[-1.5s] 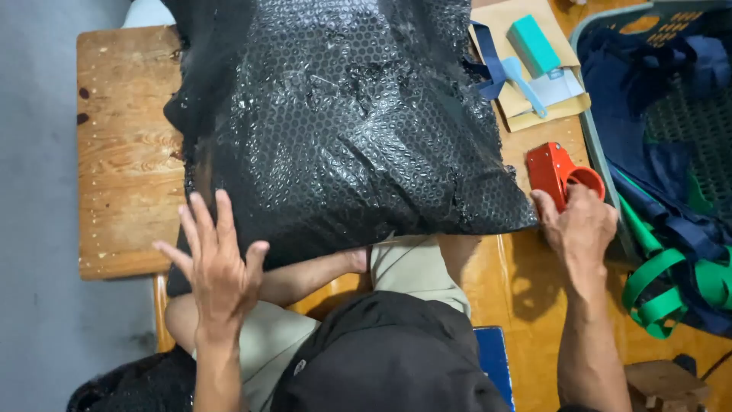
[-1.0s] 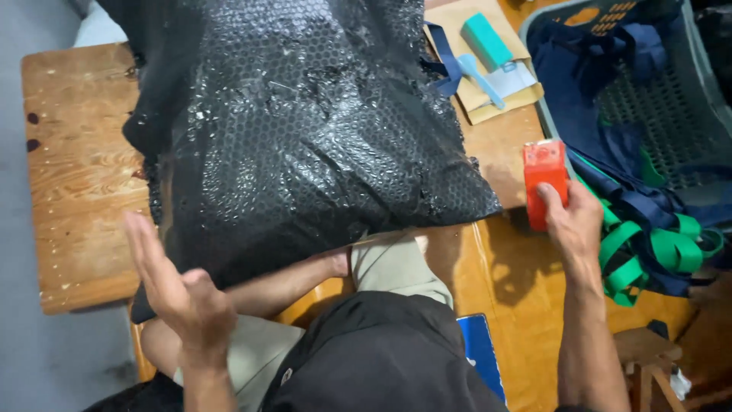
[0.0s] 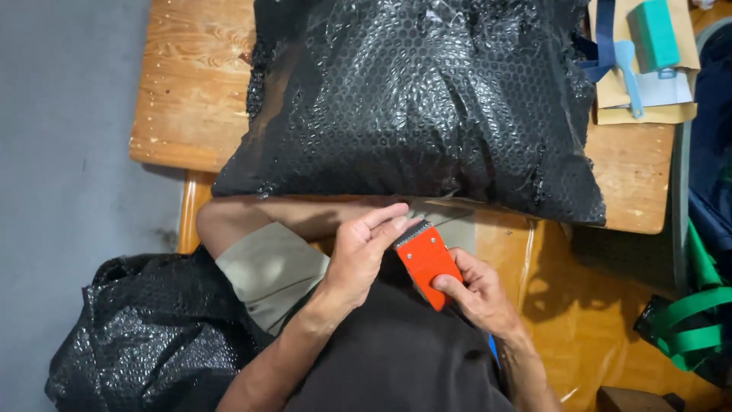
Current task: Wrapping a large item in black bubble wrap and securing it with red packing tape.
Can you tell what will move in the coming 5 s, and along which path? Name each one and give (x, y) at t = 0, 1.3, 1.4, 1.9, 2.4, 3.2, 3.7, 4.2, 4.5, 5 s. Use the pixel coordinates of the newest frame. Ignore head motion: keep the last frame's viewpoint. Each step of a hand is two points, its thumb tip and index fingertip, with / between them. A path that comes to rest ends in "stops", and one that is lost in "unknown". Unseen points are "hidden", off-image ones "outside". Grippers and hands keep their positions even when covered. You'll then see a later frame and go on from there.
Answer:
red tape dispenser: (428, 264) (412, 272) (411, 273) (414, 268) (410, 268) (432, 276) (495, 296) (644, 260) (697, 178) (704, 201)
left hand: (400, 227)/(408, 208) (384, 226)/(371, 198) (385, 226)/(371, 198) (382, 224)/(367, 196) (380, 223)/(363, 195) (421, 262)/(428, 246) (510, 310)/(524, 292) (492, 310)/(496, 286) (425, 250)/(411, 187) (434, 234)/(464, 170)
right hand: (437, 282)/(430, 268) (409, 309)/(415, 287) (410, 310)/(411, 279) (412, 305)/(418, 288) (409, 305)/(412, 274) (415, 302)/(427, 289) (458, 315)/(473, 297) (591, 269)/(620, 262) (649, 188)/(697, 194) (714, 192)/outside

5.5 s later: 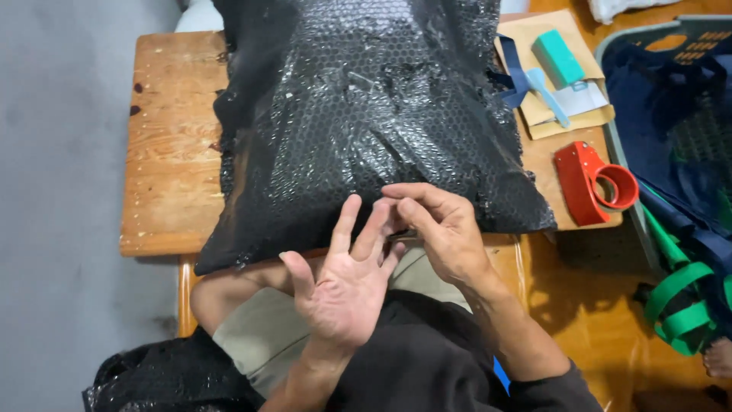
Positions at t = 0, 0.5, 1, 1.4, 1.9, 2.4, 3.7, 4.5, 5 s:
piece of clear tape: (387, 214) (375, 218) (373, 254) (389, 145) (324, 67) (308, 70) (327, 88) stops
left hand: (283, 257)/(359, 197) (310, 307)/(329, 202) (330, 306)/(319, 202) (344, 157)/(333, 123) (339, 130)/(283, 72) (338, 126)/(264, 63) (338, 125)/(309, 80) (335, 140)/(311, 73) (343, 135)/(310, 72)
right hand: (404, 208)/(388, 191) (384, 222)/(387, 204) (393, 270)/(390, 256) (402, 141)/(425, 91) (333, 58)/outside (314, 57)/outside (325, 30)/outside (314, 128)/(330, 49) (366, 124)/(402, 74)

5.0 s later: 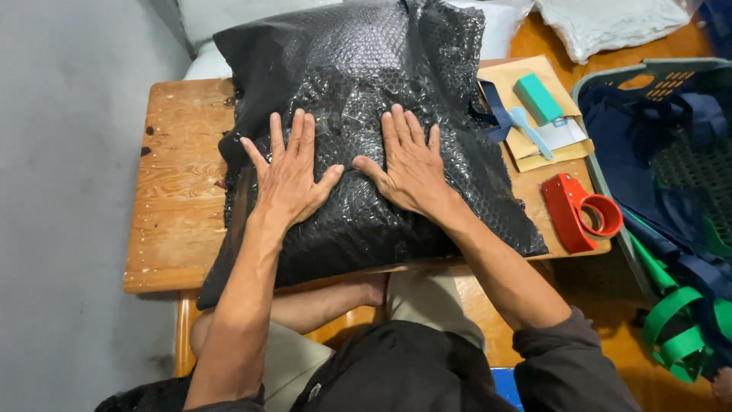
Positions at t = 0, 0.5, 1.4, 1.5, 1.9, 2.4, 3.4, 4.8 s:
red tape dispenser: (579, 212) (579, 212) (579, 212) (579, 212) (579, 212) (579, 212) (579, 212) (520, 282)
large black bubble-wrapped package: (364, 137) (364, 137) (364, 137) (364, 137) (364, 137) (357, 156) stops
left hand: (337, 170)/(308, 117) (346, 172)/(325, 119) (357, 175)/(318, 125) (357, 164)/(326, 118) (348, 154)/(302, 101) (253, 245)/(246, 239) (258, 240)/(180, 215) (483, 219)/(478, 204)
right hand: (357, 159)/(389, 117) (359, 165)/(381, 115) (361, 184)/(374, 127) (361, 184)/(375, 127) (370, 182)/(390, 117) (431, 221)/(449, 164) (480, 191)/(488, 166) (530, 300)/(538, 265)

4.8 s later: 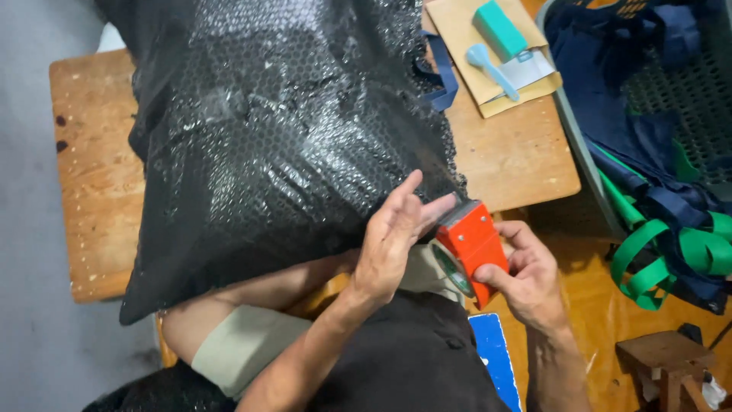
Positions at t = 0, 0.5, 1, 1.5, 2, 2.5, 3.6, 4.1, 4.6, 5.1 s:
red tape dispenser: (469, 250) (419, 267) (409, 283) (410, 280) (411, 279) (414, 273) (537, 177) (518, 162) (530, 171) (530, 171)
left hand: (412, 200)/(415, 173) (399, 225)/(377, 199) (386, 236)/(370, 205) (382, 231)/(367, 204) (383, 232)/(369, 203) (390, 235)/(371, 202) (466, 271)/(469, 228) (361, 214)/(378, 156) (311, 221)/(374, 160) (349, 258)/(360, 159)
right hand: (478, 271)/(487, 229) (417, 310)/(434, 230) (407, 316)/(415, 251) (409, 314)/(416, 252) (408, 313)/(415, 252) (408, 306)/(419, 247) (510, 206)/(557, 163) (498, 172)/(538, 136) (418, 182)/(415, 160) (410, 197)/(424, 178)

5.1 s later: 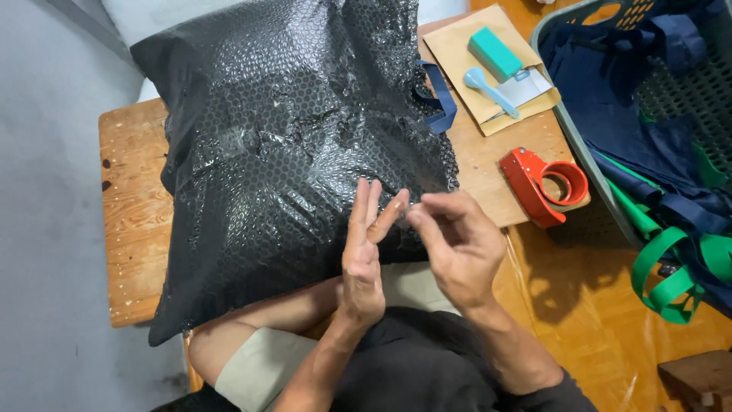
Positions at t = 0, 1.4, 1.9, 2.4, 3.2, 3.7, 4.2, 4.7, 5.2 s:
piece of clear tape: (409, 212) (351, 112) (348, 116) (352, 112) (352, 112) hidden hidden hidden hidden
left hand: (347, 278)/(363, 182) (360, 149)/(325, 79) (362, 149)/(327, 82) (364, 147)/(326, 81) (365, 150)/(329, 83) (356, 155)/(349, 99) (366, 151)/(354, 114) (368, 152)/(356, 113) (380, 143)/(368, 110)
right hand: (412, 216)/(425, 198) (359, 115)/(376, 64) (348, 120)/(378, 61) (350, 97)/(395, 61) (370, 130)/(399, 69) (354, 144)/(364, 108) (402, 115)/(417, 106) (418, 114)/(431, 109) (421, 129)/(434, 122)

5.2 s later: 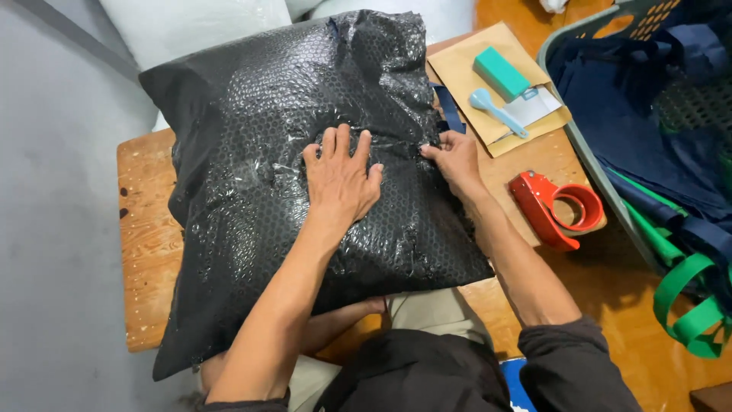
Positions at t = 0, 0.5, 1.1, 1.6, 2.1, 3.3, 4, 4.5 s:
red tape dispenser: (554, 209) (554, 209) (554, 209) (554, 209) (554, 209) (554, 209) (557, 192) (420, 309)
large black bubble-wrapped package: (311, 177) (302, 179) (258, 214) (261, 199) (271, 197) stops
left hand: (378, 166)/(365, 133) (215, 235)/(173, 222) (374, 314)/(361, 295) (177, 299)/(114, 274) (209, 290)/(131, 276) (390, 290)/(380, 291) (369, 253)/(360, 241) (318, 286)/(349, 250)
right hand: (421, 147)/(434, 139) (390, 294)/(397, 255) (396, 154)/(406, 124) (385, 208)/(402, 126) (365, 218)/(354, 144) (347, 246)/(349, 195) (537, 211)/(571, 207) (429, 338)/(431, 310)

